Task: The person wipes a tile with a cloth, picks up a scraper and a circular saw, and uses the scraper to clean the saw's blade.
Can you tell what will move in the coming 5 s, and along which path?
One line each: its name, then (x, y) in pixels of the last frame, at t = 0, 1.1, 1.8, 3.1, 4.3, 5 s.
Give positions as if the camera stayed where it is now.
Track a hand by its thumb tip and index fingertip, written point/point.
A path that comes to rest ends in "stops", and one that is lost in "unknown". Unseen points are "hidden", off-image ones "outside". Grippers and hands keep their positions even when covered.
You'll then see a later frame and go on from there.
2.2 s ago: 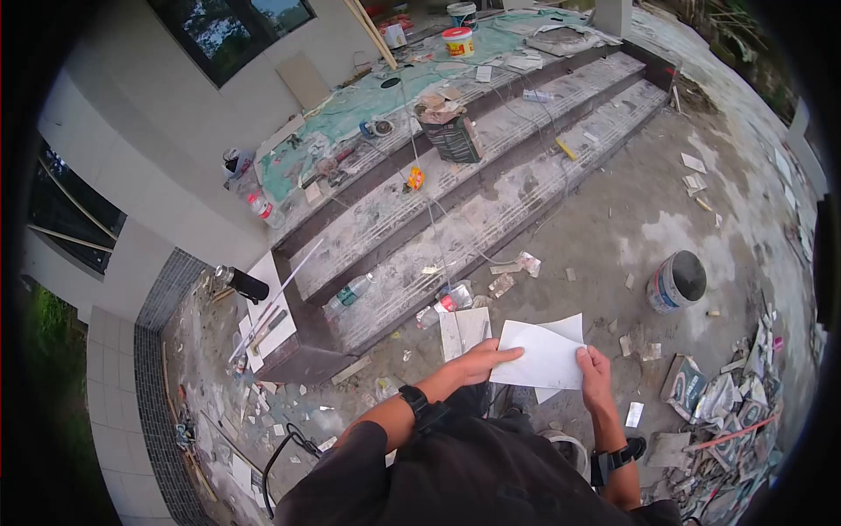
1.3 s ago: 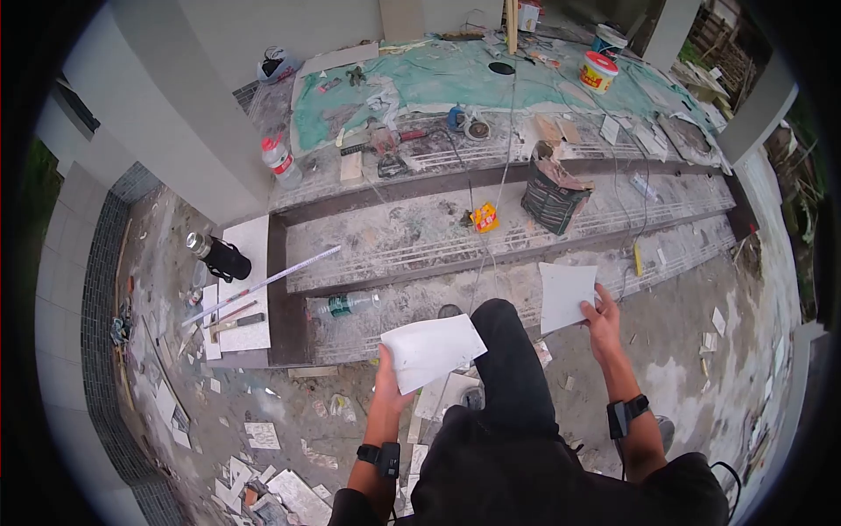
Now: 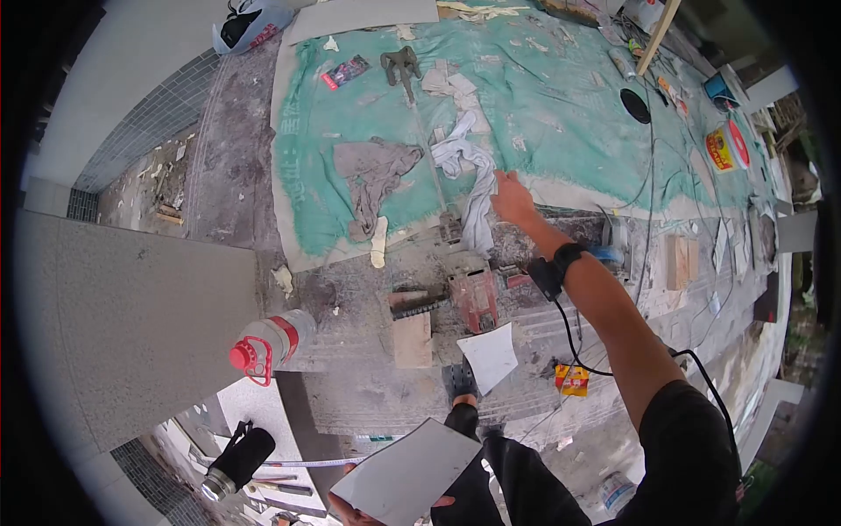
long tapered white tile: (407, 473) (375, 481) hidden hidden hidden hidden
white-grey cloth: (467, 171) (529, 168) (800, 223) hidden hidden hidden
left hand: (402, 509)/(362, 454) (295, 504)/(328, 476) unknown
right hand: (492, 195)/(499, 177) (535, 214)/(537, 210) (784, 195)/(780, 191) unknown

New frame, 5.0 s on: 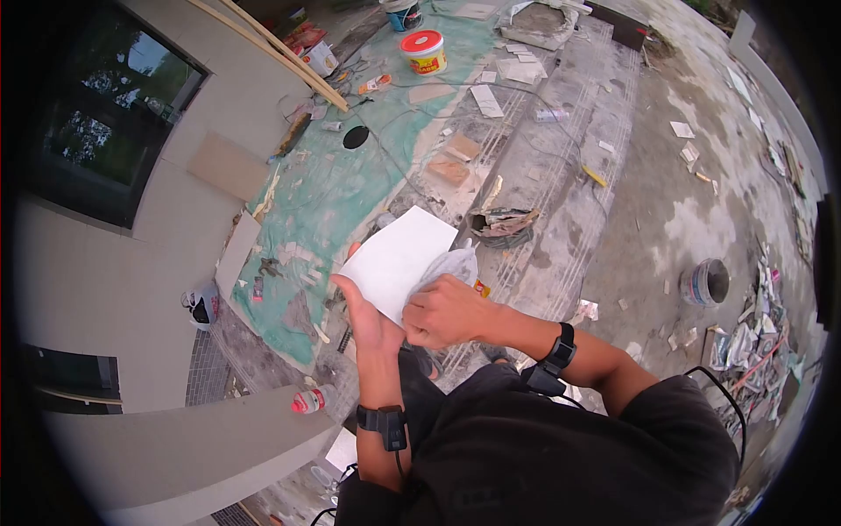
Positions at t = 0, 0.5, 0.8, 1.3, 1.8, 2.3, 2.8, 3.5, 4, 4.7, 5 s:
long tapered white tile: (398, 259) (404, 244) (379, 301) (291, 345) (345, 376) (353, 361) stops
white tile with curved edge: (376, 328) (376, 328) (376, 328) (376, 328) (376, 328) (376, 328) (377, 328) (374, 323) (385, 303) (404, 295) (429, 300)
white-grey cloth: (449, 271) (486, 275) (435, 258) (327, 263) (338, 265) (392, 261) (411, 302) (365, 292) (372, 262) (466, 245) (401, 230)
left hand: (333, 275)/(357, 246) (362, 272)/(371, 243) (357, 290)/(366, 263) (285, 358)/(295, 339) (354, 393)/(356, 388) (361, 377)/(369, 371) (394, 340)/(398, 340) (387, 341)/(388, 341) (390, 337)/(393, 334) (402, 329)/(407, 323) (418, 332)/(422, 325)
right hand: (415, 329)/(427, 322) (389, 274)/(394, 266) (383, 255)/(388, 245) (321, 261)/(325, 257) (329, 228)/(332, 231) (375, 242)/(389, 237) (407, 283)/(409, 283) (365, 317)/(370, 308) (381, 267)/(393, 262) (407, 294)/(413, 280) (403, 253)/(413, 244)

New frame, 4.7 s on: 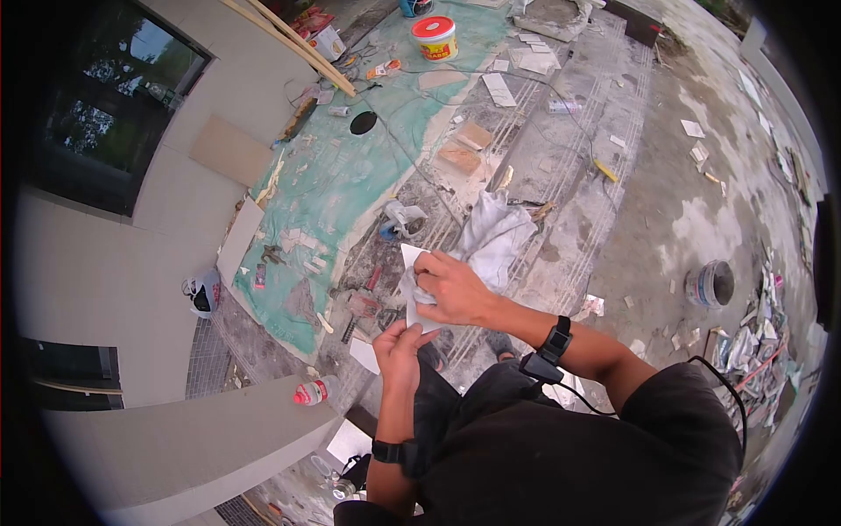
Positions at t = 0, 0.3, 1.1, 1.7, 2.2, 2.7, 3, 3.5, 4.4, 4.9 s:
white tile with curved edge: (420, 292) (447, 298) (435, 280) (440, 281) (441, 261) (424, 268) (393, 278) (363, 288) (327, 419) (402, 456)
white-grey cloth: (489, 241) (409, 222) (485, 263) (487, 258) (481, 281) (484, 276) (497, 278) (446, 303) (355, 256) (363, 259)
left hand: (417, 327)/(422, 321) (435, 331)/(440, 324) (424, 316)/(435, 311) (413, 319)/(424, 311) (399, 311)/(418, 302) (407, 314)/(418, 316) (389, 316)/(390, 312) (381, 342)/(379, 334) (348, 435)/(351, 435) (420, 477)/(424, 481)
right hand: (424, 291)/(432, 276) (420, 246)/(431, 237) (435, 297)/(432, 284) (491, 279)/(487, 262) (432, 324)/(420, 311) (451, 355)/(443, 349) (482, 281)/(471, 265) (362, 328)/(354, 318) (315, 303)/(311, 293) (381, 358)/(388, 351)

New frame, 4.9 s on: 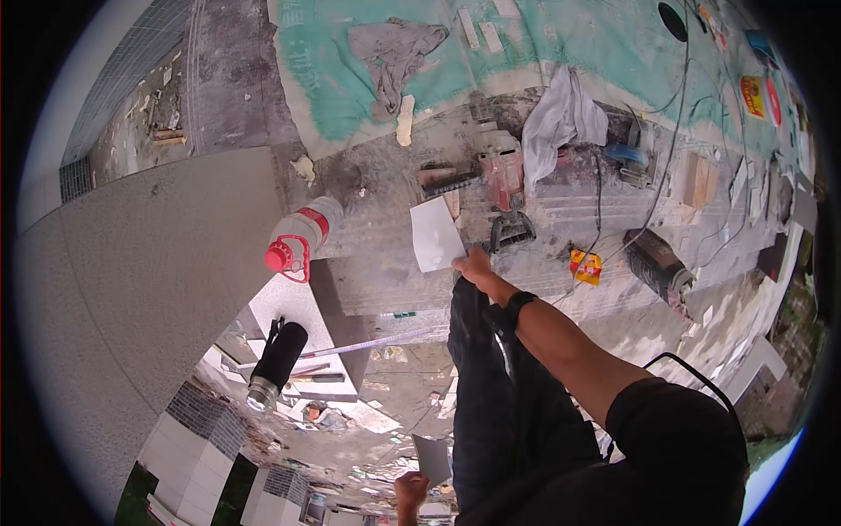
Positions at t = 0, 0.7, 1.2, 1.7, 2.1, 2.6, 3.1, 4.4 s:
long tapered white tile: (436, 234) (634, 363) (668, 426) (681, 459) (701, 465) (715, 434) (723, 436) (755, 394)
white tile with curved edge: (432, 459) hidden hidden (710, 407) (717, 441) (729, 414) (735, 411) (760, 382)
left hand: (426, 475)/(423, 476) (418, 469)/(413, 455) unknown
right hand: (452, 262)/(464, 255) (626, 383)/(622, 377) unknown

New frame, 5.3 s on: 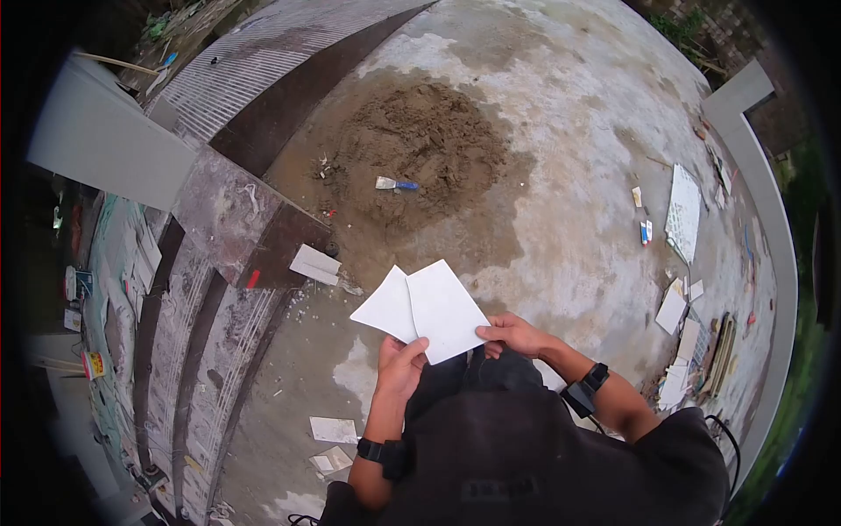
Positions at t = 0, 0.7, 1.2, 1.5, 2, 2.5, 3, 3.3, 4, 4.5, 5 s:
long tapered white tile: (447, 310) (390, 314) (393, 312) (383, 304) (382, 326) (385, 420) (300, 477) (278, 476) (254, 487) (222, 496) (205, 488)
white tile with curved edge: (389, 308) (360, 325) (369, 331) (359, 326) (364, 353) (383, 448) (304, 500) (286, 495) (247, 505) (228, 509) hidden
blue-handled scraper: (396, 184) (391, 182) (357, 162) (327, 178) (294, 148) (260, 208) (229, 242) (204, 303) (107, 410) (103, 425) (104, 409)
left hand: (426, 342)/(418, 322) (385, 319)/(381, 330) (391, 318)/(393, 329) (380, 308)/(385, 321) (386, 334)/(389, 344) (394, 438)/(396, 435) (304, 488)/(306, 487) (283, 488)/(287, 486) (256, 498)/(261, 494) (223, 502)/(227, 500) (206, 496)/(210, 494)
right hand: (479, 324)/(489, 345) (409, 183)/(409, 176) (346, 179)/(350, 180) (323, 193)/(327, 191) (302, 152)/(307, 155) (269, 212)/(275, 203) (231, 257)/(242, 252) (208, 313)/(215, 307) (105, 419)/(105, 412) (105, 437)/(103, 430) (106, 421)/(107, 419)

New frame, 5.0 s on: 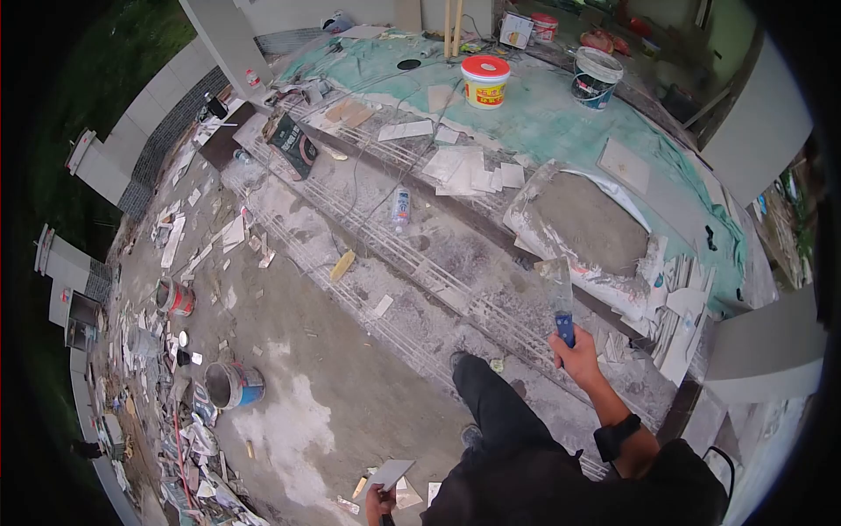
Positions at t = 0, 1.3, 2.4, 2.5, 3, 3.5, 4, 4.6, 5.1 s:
long tapered white tile: (390, 473) (326, 68) (336, 13) (333, 11) (353, 48) (389, 92) (344, 63) stops
white tile with curved edge: hidden (302, 88) (327, 28) (324, 27) (357, 50) (394, 92) (362, 76) stops
blue-handled scraper: (562, 305) (489, 8) outside outside (286, 32) (292, 79) (299, 75) (325, 78) (320, 90)
blue-handled circular saw: hidden (314, 92) (314, 92) (314, 92) (314, 92) (314, 92) (314, 92) (314, 90) (287, 59)
left hand: (379, 483)/(381, 478) (317, 98)/(318, 106) (345, 20)/(347, 27) (344, 17)/(347, 23) (361, 48)/(363, 53) (396, 87)/(397, 92) (305, 69)/(305, 73) (326, 77)/(327, 78) (326, 84)/(328, 85)
right hand: (552, 335)/(556, 337) (486, 13)/(491, 13) outside outside (292, 27)/(293, 26) (298, 75)/(299, 75) (307, 69)/(304, 73) (304, 86)/(306, 88) (287, 53)/(285, 56)

